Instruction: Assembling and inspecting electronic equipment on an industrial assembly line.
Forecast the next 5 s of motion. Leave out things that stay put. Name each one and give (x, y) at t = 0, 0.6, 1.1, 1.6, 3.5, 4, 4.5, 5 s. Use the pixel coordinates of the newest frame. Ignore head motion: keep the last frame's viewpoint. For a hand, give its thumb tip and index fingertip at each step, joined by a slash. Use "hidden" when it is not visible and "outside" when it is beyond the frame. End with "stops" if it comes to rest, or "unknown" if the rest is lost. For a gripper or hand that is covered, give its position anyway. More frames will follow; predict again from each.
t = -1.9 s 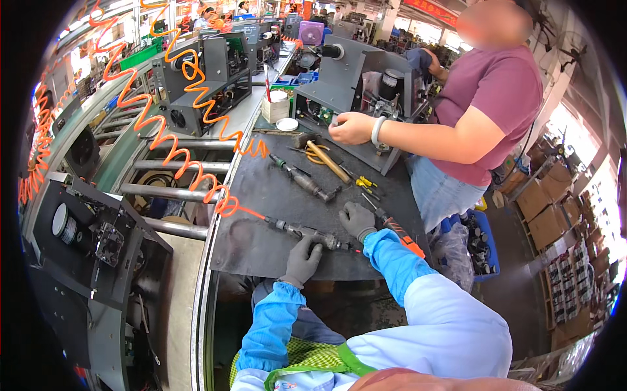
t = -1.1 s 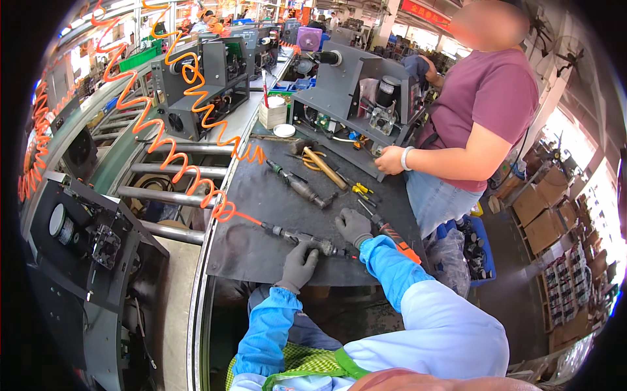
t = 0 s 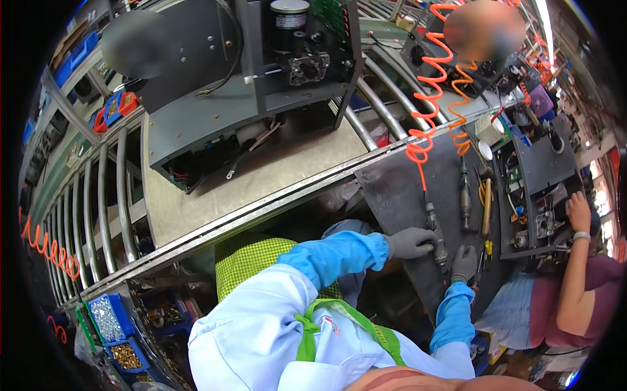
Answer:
left hand: (428, 248)/(434, 241) (243, 168)/(235, 159) (247, 157)/(251, 156) (253, 155)/(258, 150) (239, 184)/(244, 178) (399, 217)/(404, 211) (434, 262)/(438, 259) (431, 262)/(436, 258)

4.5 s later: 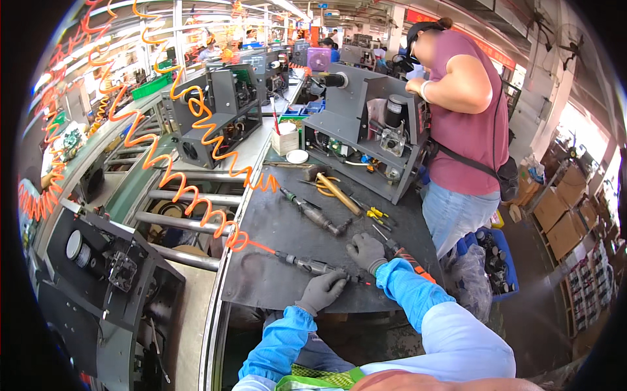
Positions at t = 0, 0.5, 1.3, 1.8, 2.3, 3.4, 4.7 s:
left hand: (344, 282)/(344, 276) (342, 284)/(343, 276) (337, 287)/(340, 281) (333, 287)/(337, 282) (332, 287)/(336, 283) (261, 127)/(281, 127) (338, 289)/(343, 284)
right hand: (348, 247)/(356, 242) (346, 245)/(356, 242) (339, 244)/(347, 242) (337, 243)/(345, 241) stops

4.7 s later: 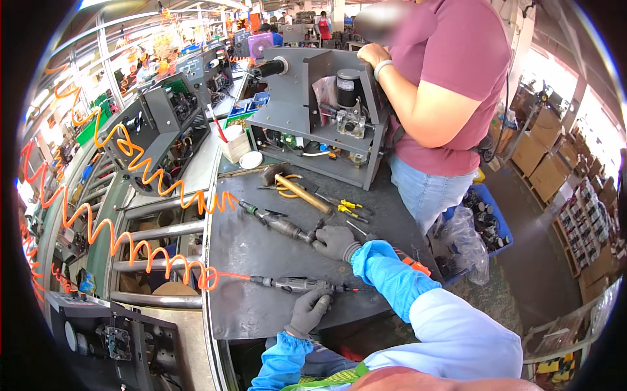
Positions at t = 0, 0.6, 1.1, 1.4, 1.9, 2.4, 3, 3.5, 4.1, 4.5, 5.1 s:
left hand: (327, 299)/(331, 293) (328, 296)/(331, 288) (324, 289)/(323, 277) (328, 291)/(328, 279) (326, 290)/(328, 280) (325, 288)/(325, 277) (326, 289)/(327, 280) (326, 289)/(328, 281) (316, 291)/(325, 282) (318, 291)/(324, 282) (324, 291)/(325, 282)
right hand: (315, 245)/(321, 239) (316, 244)/(322, 238) (315, 240)/(321, 234) (320, 156)/(316, 163) (289, 207)/(288, 183) (326, 249)/(332, 243) stops

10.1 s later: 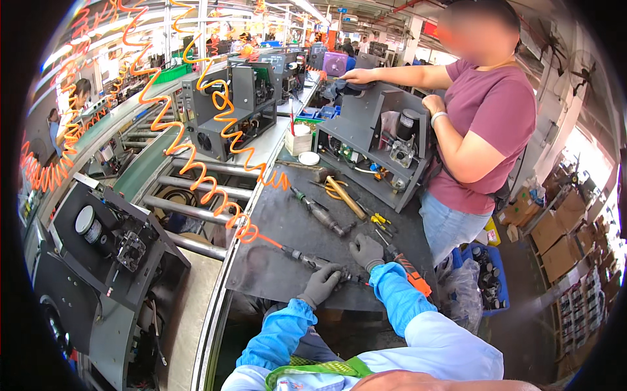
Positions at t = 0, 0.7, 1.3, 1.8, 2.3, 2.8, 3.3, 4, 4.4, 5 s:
right hand: (351, 244)/(358, 243) (352, 245)/(359, 243) (351, 245)/(358, 244) (351, 244)/(358, 243) (351, 245)/(358, 243) (351, 246)/(358, 245) (364, 215)/(364, 214) (355, 230)/(360, 225) (348, 250)/(354, 248) (349, 248)/(356, 245)

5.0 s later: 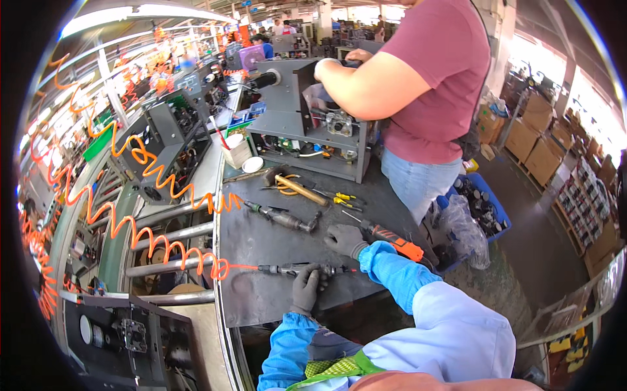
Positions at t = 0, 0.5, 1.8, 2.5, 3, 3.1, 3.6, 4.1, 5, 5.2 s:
left hand: (316, 272)/(320, 266) (314, 274)/(319, 269) (318, 272)/(322, 264) (320, 272)/(323, 266) (322, 273)/(324, 267) (321, 274)/(323, 268) (324, 275)/(325, 269) (360, 275)/(362, 267) (285, 253)/(296, 240) (283, 259)/(300, 243)
right hand: (326, 238)/(332, 232) (303, 214)/(309, 210) (333, 238)/(341, 234) (335, 238)/(343, 235) (335, 236)/(341, 233) (334, 238)/(342, 235) (335, 238)/(341, 235) (334, 238)/(341, 234) (330, 228)/(329, 231) (323, 247)/(315, 243)

